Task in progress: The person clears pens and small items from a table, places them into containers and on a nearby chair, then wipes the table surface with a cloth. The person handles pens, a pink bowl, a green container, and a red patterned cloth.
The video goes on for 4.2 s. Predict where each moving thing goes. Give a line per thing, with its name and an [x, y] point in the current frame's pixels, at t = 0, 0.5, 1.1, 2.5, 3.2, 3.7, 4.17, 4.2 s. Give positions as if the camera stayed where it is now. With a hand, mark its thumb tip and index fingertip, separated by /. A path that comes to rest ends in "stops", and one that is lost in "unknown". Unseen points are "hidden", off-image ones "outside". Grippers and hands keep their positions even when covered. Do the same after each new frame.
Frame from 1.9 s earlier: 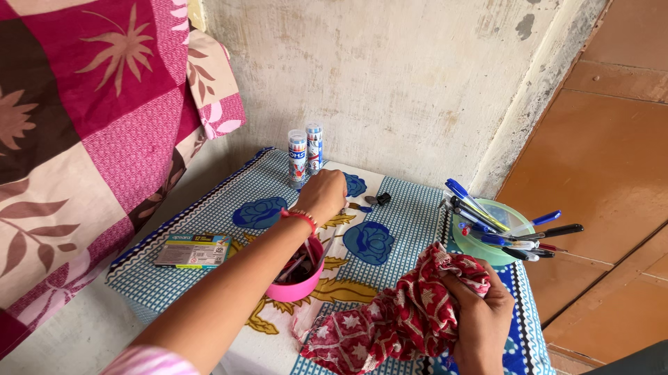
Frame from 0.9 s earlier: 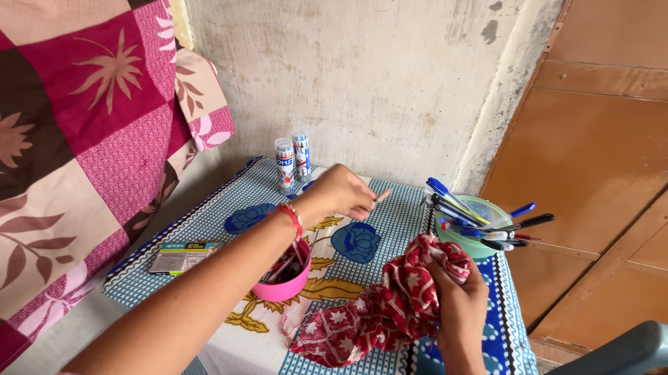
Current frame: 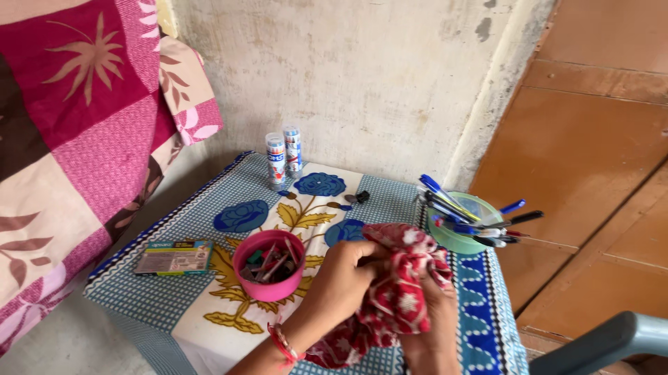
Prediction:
red patterned cloth: [395, 286] [388, 283] [377, 297] [396, 291] [411, 287] stops
left hand: [384, 268]/[393, 260] [376, 248]/[373, 250] [266, 215]/[272, 214] [375, 200]/[369, 199] [381, 209]/[374, 199] [392, 199]/[388, 194] [411, 242]/[423, 228] [410, 243]/[423, 226]
right hand: [419, 266]/[414, 248] [397, 265]/[404, 248] [407, 258]/[404, 244] [441, 262]/[444, 251] [449, 259]/[449, 250] [449, 259]/[449, 251] [435, 254]/[435, 235] [430, 254]/[432, 233]

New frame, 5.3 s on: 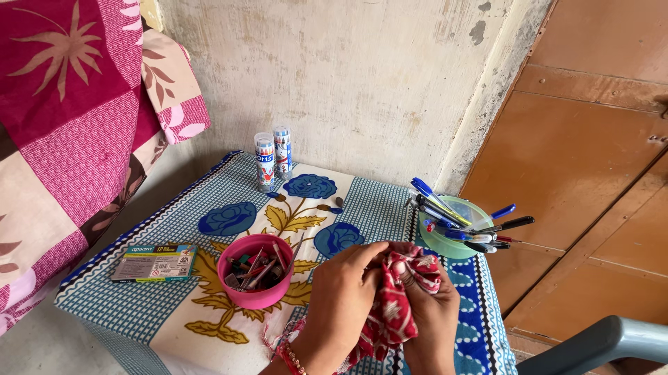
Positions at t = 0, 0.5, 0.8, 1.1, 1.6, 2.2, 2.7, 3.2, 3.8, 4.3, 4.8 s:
red patterned cloth: [395, 300] [390, 305] [390, 312] [399, 311] [378, 308] [374, 311] [369, 311] [372, 307] [378, 303] [375, 304] [385, 315]
small black sharpener: hidden hidden hidden hidden [323, 241] [256, 221] hidden hidden hidden hidden hidden
small grey eraser: [339, 201] [339, 201] [339, 201] [339, 201] [339, 201] [339, 201] [339, 201] [339, 201] [364, 218] [395, 238] hidden
left hand: [377, 267]/[384, 243] [375, 280]/[389, 251] [383, 283]/[392, 257] [391, 290]/[398, 259] [327, 252]/[333, 229] [263, 230]/[270, 213] [262, 236]/[270, 225] [331, 193]/[336, 193] [335, 199]/[340, 197] [390, 256]/[400, 237] [382, 283]/[387, 264]
right hand: [403, 268]/[405, 254] [394, 273]/[394, 259] [397, 279]/[409, 263] [408, 272]/[417, 262] [411, 263]/[408, 251] [409, 264]/[409, 251] [411, 262]/[409, 252] [414, 262]/[412, 252] [417, 261]/[417, 251] [423, 261]/[414, 255] [401, 267]/[391, 257]

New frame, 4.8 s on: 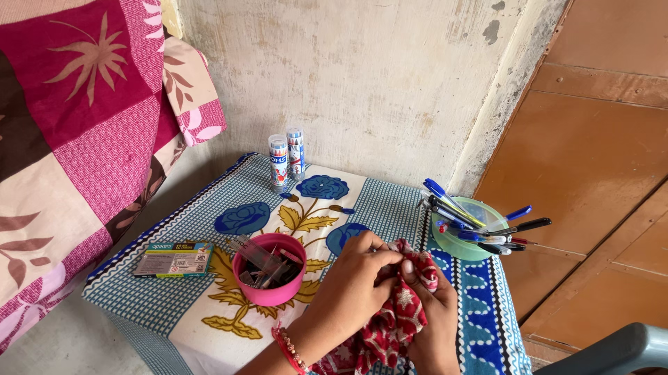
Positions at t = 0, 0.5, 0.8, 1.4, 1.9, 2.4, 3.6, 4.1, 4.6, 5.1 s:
red patterned cloth: [395, 312] [402, 312] [391, 314] [407, 315] [392, 317] [376, 309] [369, 310] [370, 309] [366, 303] [361, 299]
flat crayon box: [174, 259] [174, 259] [174, 259] [174, 259] [174, 259] [174, 259] [174, 259] [194, 242] [316, 240] [360, 282]
small grey eraser: hidden hidden hidden [403, 275] [388, 272] [319, 239] hidden hidden hidden hidden
left hand: [391, 280]/[397, 262] [397, 295]/[400, 263] [374, 278]/[394, 258] [405, 289]/[406, 265] [389, 278]/[386, 261] [321, 244]/[325, 236] [212, 260]/[213, 220] [200, 254]/[192, 237] [326, 232]/[329, 217] [360, 261]/[380, 257]
right hand: [410, 266]/[401, 257] [425, 258]/[409, 261] [394, 277]/[395, 256] [425, 265]/[421, 261] [410, 267]/[408, 255] [412, 263]/[407, 255] [406, 266]/[410, 251] [402, 266]/[408, 250] [406, 266]/[400, 247] [378, 283]/[384, 231]

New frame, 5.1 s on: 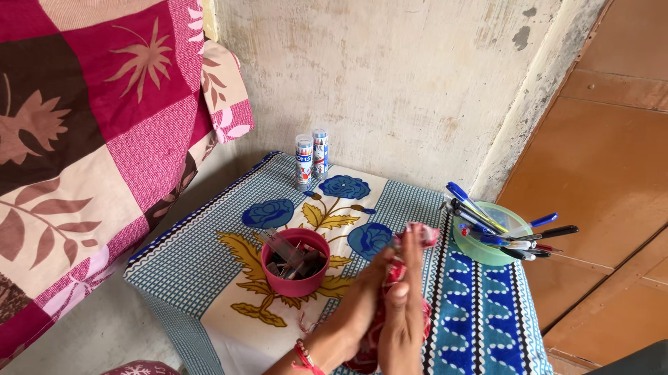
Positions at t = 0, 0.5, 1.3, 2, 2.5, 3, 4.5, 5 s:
red patterned cloth: [388, 297] [421, 313] [400, 323] [413, 308] [399, 332] [412, 322] stops
flat crayon box: [384, 281] [422, 273] [406, 300] [372, 262] [387, 292] [381, 284] outside outside
left hand: [385, 261]/[403, 259] [421, 271]/[426, 293] [406, 267]/[411, 255] [371, 242]/[402, 250] [393, 263]/[405, 267] [378, 248]/[391, 248] outside [489, 329]/[500, 335]
right hand: [406, 281]/[411, 232] [480, 269]/[454, 251] [441, 278]/[432, 250] [364, 281]/[373, 253] [441, 269]/[441, 250] [353, 324]/[409, 228] outside outside

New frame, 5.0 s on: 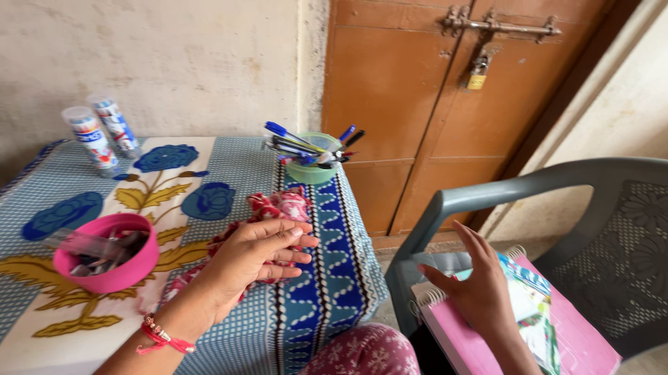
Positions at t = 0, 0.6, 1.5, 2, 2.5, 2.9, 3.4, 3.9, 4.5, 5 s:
pink bowl: [107, 253] [107, 253] [104, 257] [123, 238] [150, 224] [214, 216] [366, 224] [426, 220] [428, 244] [434, 263]
clear plastic ruler: [83, 245] [83, 245] [89, 250] [102, 229] [130, 208] [193, 200] [353, 208] [413, 202] [414, 237] [421, 261]
left hand: [293, 230]/[310, 232] [203, 228]/[207, 210] [56, 222]/[54, 205] [44, 195]/[40, 180] [79, 197]/[122, 204] [181, 210]/[201, 206] [343, 212]/[351, 210] [411, 220]/[413, 217] [389, 219]/[387, 211] [391, 222]/[391, 209]
right hand: [423, 269]/[457, 223] [300, 238]/[315, 197] [115, 291]/[115, 232] [137, 273]/[144, 252] [167, 263]/[175, 241] [222, 265]/[244, 237] [371, 264]/[392, 251] [456, 233]/[452, 219] [443, 229]/[434, 228] [439, 241]/[431, 243]

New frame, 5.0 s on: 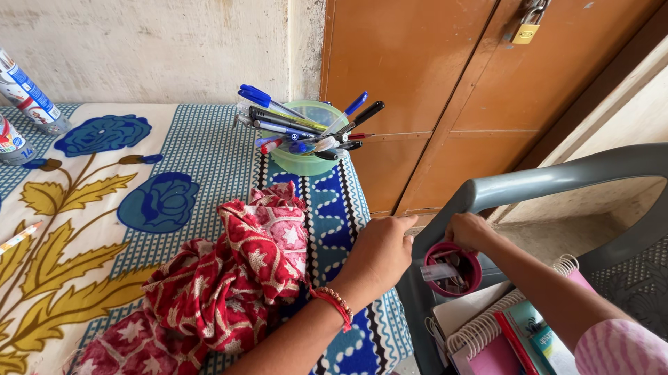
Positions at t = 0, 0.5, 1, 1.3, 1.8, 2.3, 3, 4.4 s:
green container of pens: [307, 139] [307, 139] [307, 139] [307, 139] [307, 139] [307, 139] [310, 143] [513, 178]
clear plastic ruler: [439, 272] [443, 282] [441, 289] [441, 289] hidden hidden hidden hidden
left hand: [412, 237]/[412, 218] [413, 237]/[413, 220] [403, 238]/[406, 223] [390, 231]/[394, 213] [256, 226]/[267, 202] [171, 242]/[183, 209] [170, 234]/[181, 204] [434, 236]/[436, 209]
right hand: [457, 241]/[448, 243] [459, 250]/[447, 252] [454, 240]/[438, 243] [449, 227]/[438, 229] [364, 180]/[357, 182] [319, 158]/[322, 167] [318, 158]/[323, 157] [581, 194]/[560, 194]

